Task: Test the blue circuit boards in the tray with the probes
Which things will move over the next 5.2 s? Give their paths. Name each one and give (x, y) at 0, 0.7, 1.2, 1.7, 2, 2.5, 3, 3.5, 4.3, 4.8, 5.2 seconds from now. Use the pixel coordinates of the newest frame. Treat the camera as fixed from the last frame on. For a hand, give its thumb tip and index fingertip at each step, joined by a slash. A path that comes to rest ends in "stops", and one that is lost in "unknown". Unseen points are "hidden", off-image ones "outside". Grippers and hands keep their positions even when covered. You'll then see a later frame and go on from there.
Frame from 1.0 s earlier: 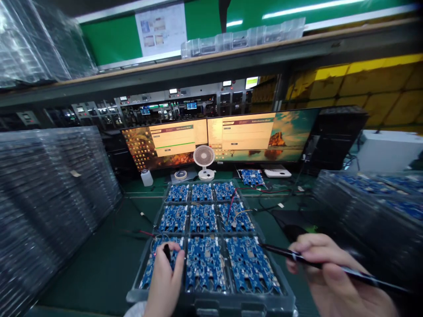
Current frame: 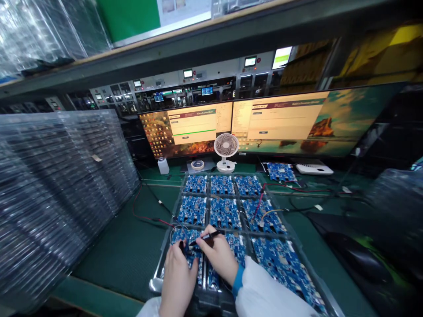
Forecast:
black marker pen: (206, 237) (204, 240) (206, 237) (224, 239) (226, 249) (342, 243) (339, 250) (329, 252) (320, 253) (317, 252) (315, 252)
black pen cap: (182, 246) (182, 247) (182, 246) (190, 249) (206, 261) (297, 223) (319, 225) (316, 230) (308, 230) (306, 229) (303, 228)
gray probe cable: (186, 229) (186, 229) (186, 229) (186, 229) (186, 229) (186, 229) (182, 229) (193, 237) (206, 225) (237, 205) (239, 208)
red and black power lead: (167, 223) (167, 223) (167, 223) (167, 223) (167, 223) (167, 223) (166, 219) (177, 227) (186, 216) (188, 217) (185, 215)
left hand: (189, 256)/(184, 244) (189, 257)/(184, 244) (190, 257)/(185, 244) (190, 253)/(192, 245) (207, 263)/(209, 256) (172, 230)/(176, 226) (174, 226)/(175, 224) (187, 237)/(186, 247) (195, 230)/(196, 233) (230, 210)/(227, 206) (228, 208)/(228, 212)
right hand: (198, 238)/(201, 241) (197, 240)/(198, 244) (199, 236)/(200, 240) (212, 236)/(214, 241) (213, 250)/(217, 253) (318, 233)/(313, 232) (326, 246)/(317, 239) (318, 250)/(305, 241) (309, 251)/(298, 245) (308, 251)/(297, 246) (306, 251)/(295, 246)

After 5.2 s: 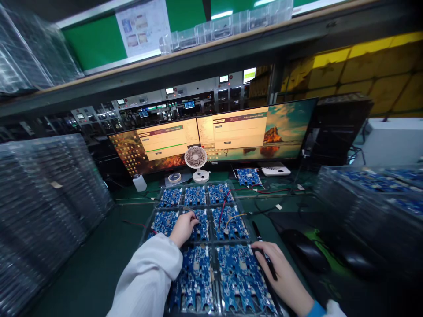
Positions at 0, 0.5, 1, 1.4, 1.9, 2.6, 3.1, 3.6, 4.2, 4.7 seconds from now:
black marker pen: (265, 252) (264, 251) (264, 251) (264, 251) (264, 251) (262, 252) (262, 252) (262, 252) (267, 248) (274, 229)
black pen cap: (256, 230) (255, 229) (255, 229) (255, 229) (255, 230) (254, 229) (253, 229) (253, 229) (260, 226) (274, 211)
red and black power lead: (155, 232) (155, 232) (155, 232) (162, 232) (173, 210) (181, 210) (182, 209) (168, 211) stops
left hand: (197, 220)/(197, 223) (196, 221)/(197, 224) (196, 223)/(198, 224) (155, 236)/(167, 234) (174, 214)/(178, 216) (182, 209)/(186, 211) (181, 209)/(185, 212) (182, 211)/(185, 213) (214, 227)/(222, 223) (231, 230)/(234, 230)
right hand: (257, 252)/(251, 249) (255, 253)/(250, 250) (255, 253)/(251, 249) (255, 253)/(250, 249) (255, 253)/(250, 250) (254, 253)/(249, 250) (255, 252)/(249, 248) (253, 253)/(248, 250) (259, 250)/(253, 244) (266, 234)/(260, 223)

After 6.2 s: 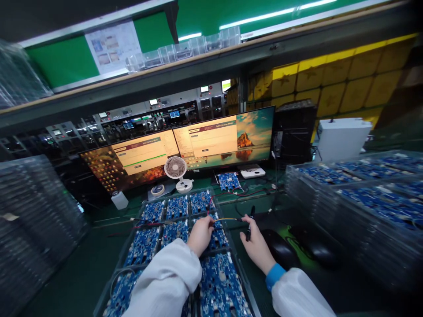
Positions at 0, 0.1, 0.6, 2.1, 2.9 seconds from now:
black marker pen: (250, 224) (250, 224) (232, 248) (228, 252) (229, 247)
black pen cap: (252, 212) (253, 212) (225, 227) stops
red power lead: (208, 207) (208, 207) (208, 207) (199, 200) (199, 198)
left hand: (211, 228)/(216, 226) (212, 229)/(216, 226) (206, 229)/(208, 211) (191, 219)/(198, 211) (190, 216)/(194, 195)
right hand: (244, 232)/(241, 220) (244, 233)/(241, 219) (233, 251)/(224, 246) (232, 269)/(221, 254) (230, 262)/(222, 251)

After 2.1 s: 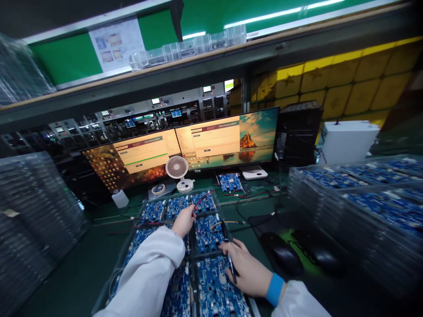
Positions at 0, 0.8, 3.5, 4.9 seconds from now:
black marker pen: (229, 254) (230, 249) (280, 244) (279, 248)
black pen cap: (224, 231) (225, 228) (273, 223) (271, 225)
left hand: (192, 219)/(198, 211) (190, 216)/(195, 195) unknown
right hand: (233, 271)/(222, 256) (230, 264)/(223, 253) (273, 257)/(268, 244) (274, 257)/(268, 246)

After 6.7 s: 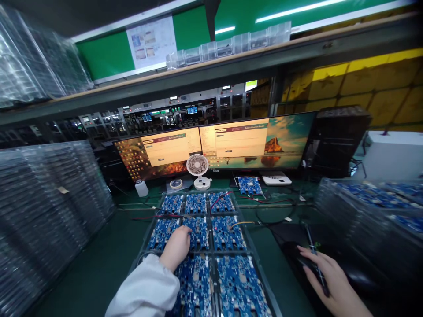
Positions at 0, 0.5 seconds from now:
left hand: (187, 235)/(192, 232) (196, 230)/(198, 233)

